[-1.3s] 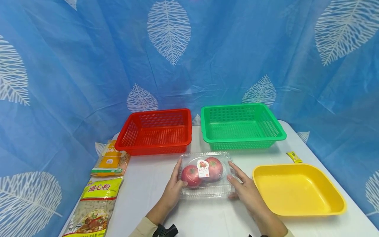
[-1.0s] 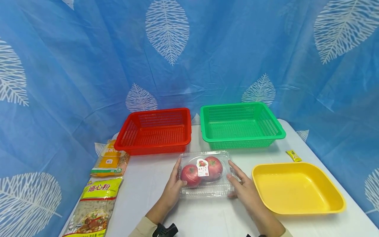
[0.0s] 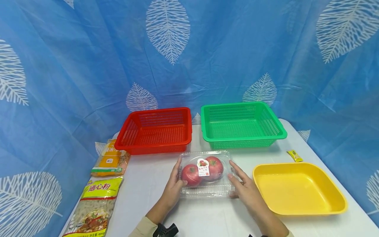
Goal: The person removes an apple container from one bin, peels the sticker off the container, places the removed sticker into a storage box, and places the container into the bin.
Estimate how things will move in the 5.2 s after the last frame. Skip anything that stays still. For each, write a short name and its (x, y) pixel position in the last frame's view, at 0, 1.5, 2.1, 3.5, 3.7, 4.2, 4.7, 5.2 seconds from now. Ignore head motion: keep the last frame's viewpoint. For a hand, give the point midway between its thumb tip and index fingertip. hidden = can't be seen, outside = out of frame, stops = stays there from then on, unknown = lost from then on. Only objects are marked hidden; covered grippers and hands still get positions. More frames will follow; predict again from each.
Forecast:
right hand: (231, 169) (228, 169) (227, 165) (220, 162) (216, 163) (211, 167) (209, 167) (206, 168)

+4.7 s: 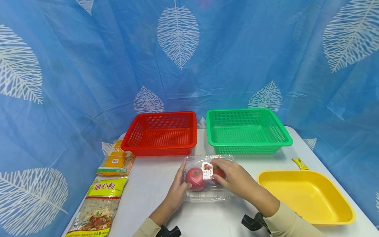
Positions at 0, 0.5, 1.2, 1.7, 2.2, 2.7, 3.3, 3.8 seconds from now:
right hand: (214, 171) (211, 171) (208, 172) (206, 172) stops

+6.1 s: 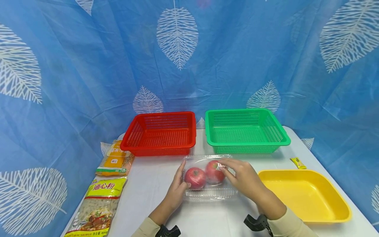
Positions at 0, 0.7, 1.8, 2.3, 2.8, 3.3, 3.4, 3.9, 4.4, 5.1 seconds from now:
white and red sticker: (220, 166) (233, 164) (260, 168) (270, 173) (272, 176) (275, 180) (276, 181) (276, 185) (275, 188) (272, 195)
right hand: (221, 166) (232, 165) (259, 168) (270, 173) (273, 177) (275, 180) (275, 181) (274, 185) (274, 188) (275, 190)

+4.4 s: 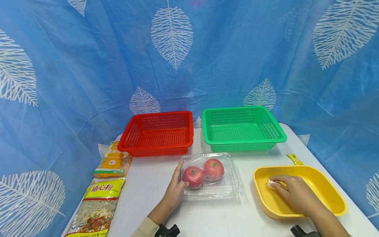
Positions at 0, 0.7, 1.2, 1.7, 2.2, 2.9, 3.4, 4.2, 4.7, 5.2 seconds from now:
white and red sticker: (271, 184) (269, 191) stops
right hand: (271, 184) (272, 187) (271, 185) (270, 184) (267, 181) (268, 174) (262, 169) (240, 168) (232, 169) (231, 168)

